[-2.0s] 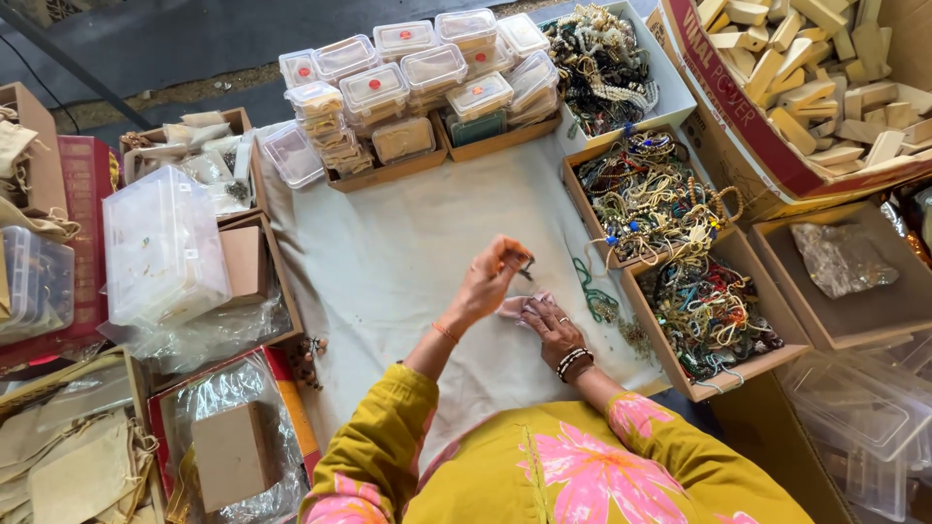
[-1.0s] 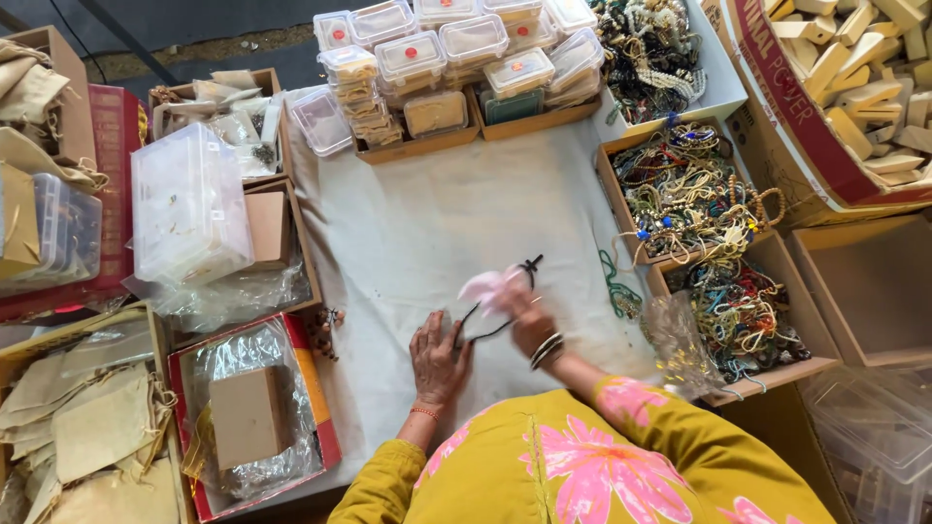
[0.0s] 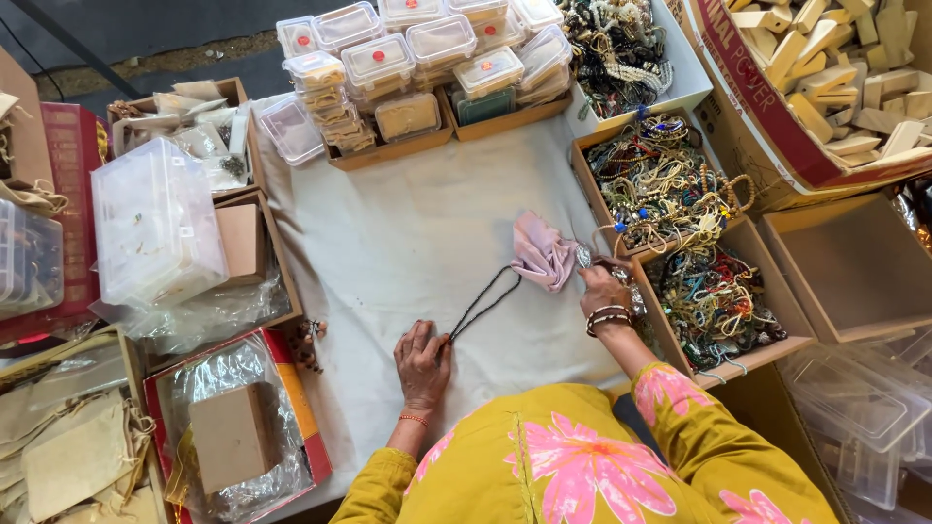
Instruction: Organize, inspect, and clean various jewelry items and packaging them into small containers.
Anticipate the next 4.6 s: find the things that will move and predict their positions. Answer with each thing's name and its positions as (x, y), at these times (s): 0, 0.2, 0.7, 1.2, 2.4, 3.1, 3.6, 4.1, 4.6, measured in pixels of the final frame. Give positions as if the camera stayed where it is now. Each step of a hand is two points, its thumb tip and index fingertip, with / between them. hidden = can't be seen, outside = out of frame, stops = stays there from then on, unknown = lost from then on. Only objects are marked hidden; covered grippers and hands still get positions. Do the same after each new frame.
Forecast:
black bead necklace: (485, 303) (484, 304) (460, 306) stops
silver and gold foil sheet: (603, 265) (581, 253) (506, 316) (516, 288) (369, 288) (373, 289) (437, 306) (530, 197) (523, 136)
green bead necklace: hidden hidden (472, 346) (473, 326) (420, 323) (420, 323) (420, 323) (388, 304) (369, 289)
left hand: (447, 343)/(443, 337) (447, 342)/(443, 334) (476, 324)/(470, 297) (444, 307)/(445, 294) (361, 289)/(366, 287) (358, 294)/(365, 303) (437, 300)/(443, 298) (406, 313)/(397, 297) (425, 257)/(426, 257)
right hand: (589, 284)/(578, 269) (573, 268)/(568, 260) (512, 295)/(500, 282) (527, 275)/(522, 261) (522, 295)/(515, 264) (524, 296)/(517, 264) (485, 294)/(481, 292) (558, 222)/(559, 222) (519, 280)/(532, 254)

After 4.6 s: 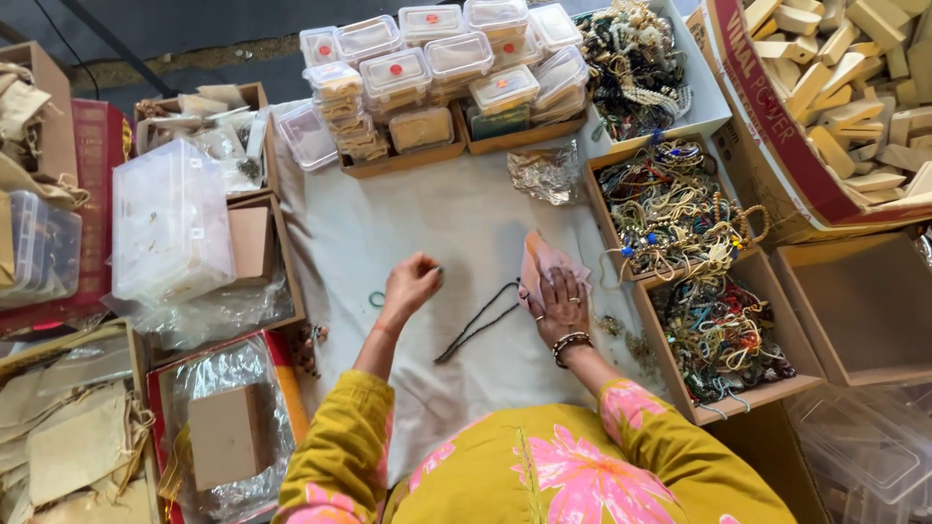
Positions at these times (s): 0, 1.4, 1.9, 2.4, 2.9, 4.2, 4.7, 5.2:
black bead necklace: (479, 322) (486, 307) (493, 302) (475, 329) (482, 322) (479, 327) stops
pink cloth: (548, 269) (545, 268) (544, 268) (493, 284) (527, 271) (529, 311) stops
green bead necklace: (379, 298) hidden (577, 151) stops
tan bead necklace: hidden hidden hidden hidden hidden (613, 269) (653, 191) (571, 173)
left hand: (436, 270)/(437, 270) (474, 340)/(466, 298) (471, 328)/(469, 305) (464, 359)/(464, 337) (456, 356)/(459, 346) stops
right hand: (528, 299)/(543, 274) (529, 303)/(541, 280) (531, 300)/(542, 275) (512, 313)/(499, 300) (551, 298)/(532, 279) (624, 220)/(620, 209) (662, 164)/(661, 155) (631, 123)/(627, 111)

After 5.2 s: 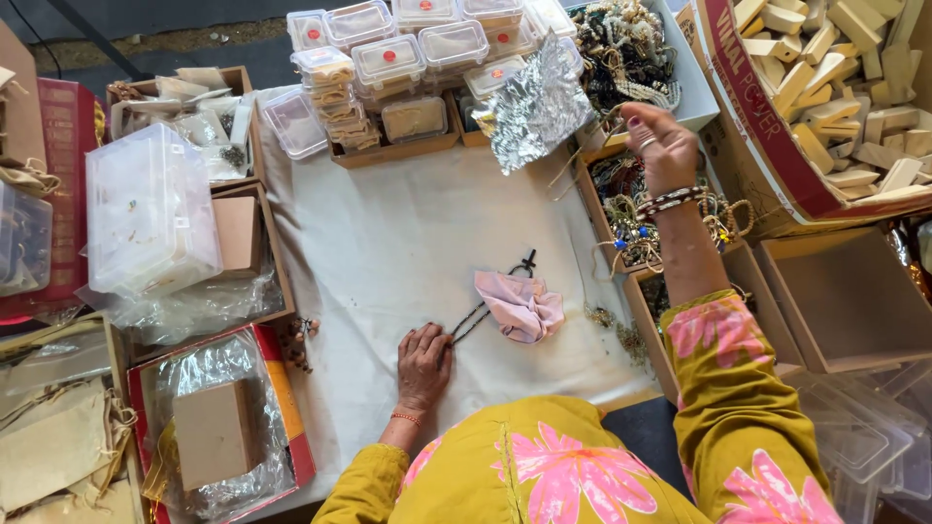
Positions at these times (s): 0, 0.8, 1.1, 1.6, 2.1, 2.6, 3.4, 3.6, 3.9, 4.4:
black bead necklace: (470, 320) (472, 317) (472, 317) (472, 317) (472, 317) (472, 317) (472, 317) (472, 317) (496, 303) (476, 328)
pink cloth: (518, 306) (518, 306) (518, 306) (518, 306) (518, 306) (518, 306) (510, 301) (519, 304) (519, 279) (498, 297)
silver and gold foil sheet: (537, 106) (537, 106) (537, 106) (506, 174) (498, 177) (499, 175) (537, 164) stops
tan bead necklace: (571, 167) (541, 160) (547, 195) (616, 190) (485, 202) (481, 214) (516, 179) stops
left hand: (447, 348)/(447, 338) (457, 294)/(452, 270) (484, 229)/(481, 205) (504, 240)/(502, 221) (447, 281)/(439, 256) (431, 286)/(427, 266) (431, 283)/(427, 265) (432, 289)/(430, 267) (466, 345)/(468, 321) (454, 345)/(456, 338)
right hand: (633, 119)/(629, 107) (548, 147)/(539, 142) (599, 175)/(584, 168) (639, 181)/(629, 169) (524, 226)/(521, 218) (487, 211)/(481, 184) (492, 293)/(487, 258) (505, 326)/(495, 301) (531, 294)/(523, 273) (495, 320)/(482, 293)

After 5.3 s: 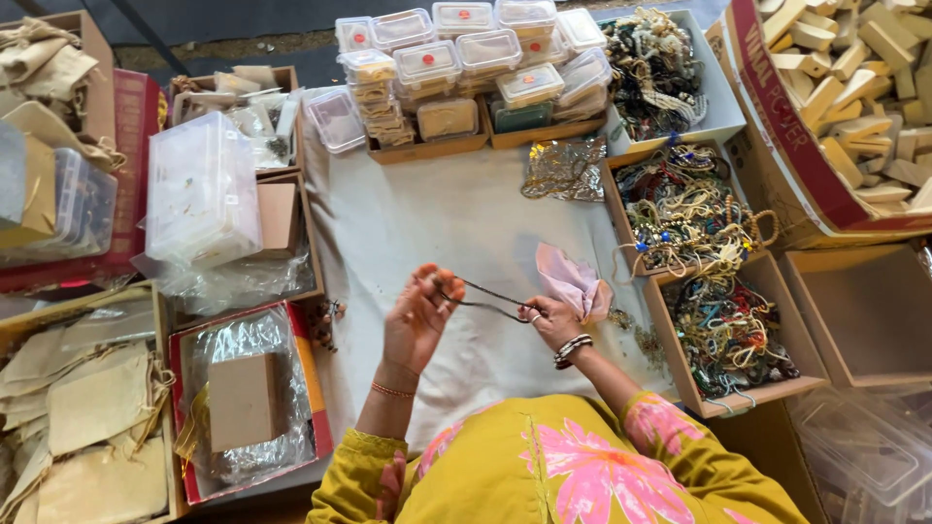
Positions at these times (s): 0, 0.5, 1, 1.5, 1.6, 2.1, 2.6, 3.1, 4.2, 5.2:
black bead necklace: (488, 298) (489, 328) (478, 304) (501, 320) (501, 309) (468, 300) (490, 312) (502, 325) (496, 334) (522, 330)
left hand: (416, 280)/(431, 266) (475, 301)/(480, 281) (449, 298)/(459, 263) (487, 316)/(487, 284) (491, 321)/(487, 282) (450, 307)/(438, 265) (497, 325)/(480, 278) (486, 330)/(497, 294) (497, 348)/(510, 316) (517, 338)/(508, 319)
right hand: (525, 308)/(523, 308) (506, 342)/(504, 330) (511, 318)/(510, 316) (505, 309)/(505, 307) (508, 292)/(509, 293) (491, 332)/(486, 322) (507, 308)/(497, 297) (509, 302)/(493, 300) (511, 330)/(498, 323) (532, 332)/(522, 326)

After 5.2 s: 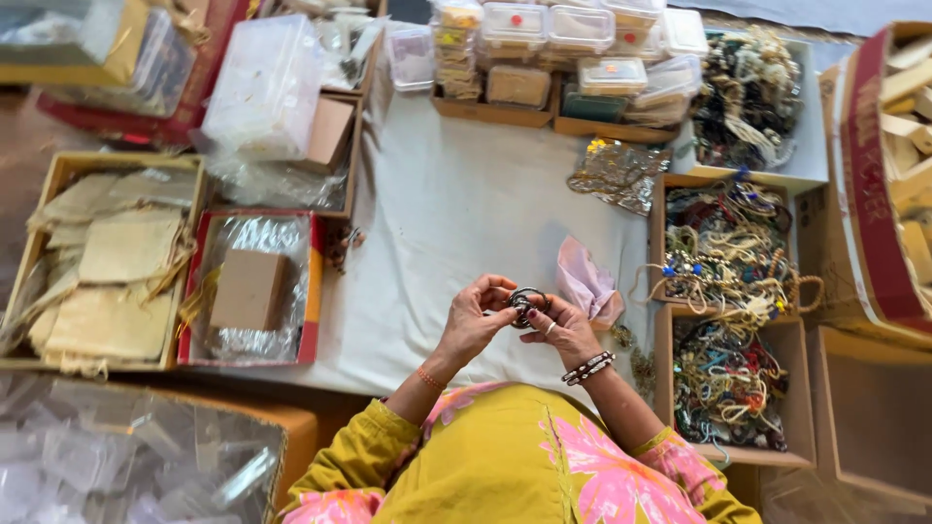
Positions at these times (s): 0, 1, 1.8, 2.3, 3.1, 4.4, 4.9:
black bead necklace: (524, 304) (540, 306) (544, 311) (553, 306) (555, 306) (554, 308) (524, 289)
small brown cardboard box: (249, 290) (249, 290) (249, 290) (244, 287) (220, 313) (236, 315) (236, 315)
small clear plastic bag: hidden hidden hidden hidden (276, 277) (264, 273) (451, 286)
left hand: (516, 310)/(514, 289) (458, 346)/(442, 309) (448, 328)/(440, 312) (291, 292)/(231, 268) (295, 296)/(274, 291) (257, 256)/(259, 254) (434, 268)/(441, 266)
right hand: (535, 312)/(527, 304) (545, 302)/(541, 299) (550, 305)/(544, 304) (559, 301)/(554, 300) (561, 301)/(557, 301) (559, 302)/(555, 303) (536, 282)/(527, 279)

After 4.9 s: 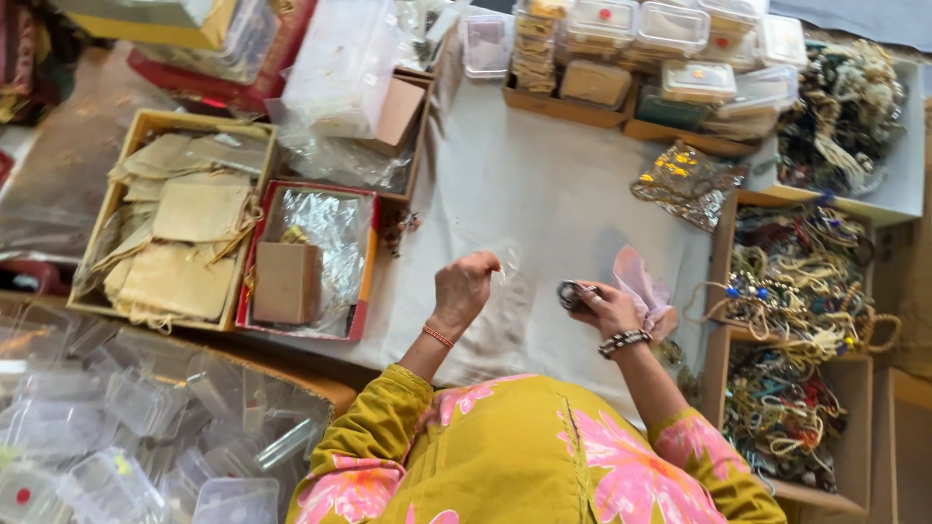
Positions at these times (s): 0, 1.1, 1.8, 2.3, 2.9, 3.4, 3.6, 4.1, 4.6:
black bead necklace: (572, 295) (529, 289) (547, 320) (549, 305) (530, 300) (538, 312) (533, 294) (569, 286) (574, 317)
small clear plastic bag: (502, 284) (547, 305) (542, 307) (574, 271) (562, 285) (575, 283) (562, 250) (570, 274) (584, 278)
left hand: (488, 264)/(495, 262) (527, 295)/(542, 261) (521, 259)/(536, 233) (528, 297)/(528, 290) (533, 300)/(542, 289) (531, 307)/(540, 298) (521, 289)/(525, 279) (530, 301)/(533, 256) (545, 301)/(550, 296)
right hand: (586, 290)/(576, 285) (588, 281)/(581, 261) (575, 300)/(560, 305) (597, 291)/(587, 291) (611, 283)/(611, 279) (647, 265)/(639, 254) (626, 279)/(629, 255) (615, 290)/(601, 289) (616, 295)/(597, 295)

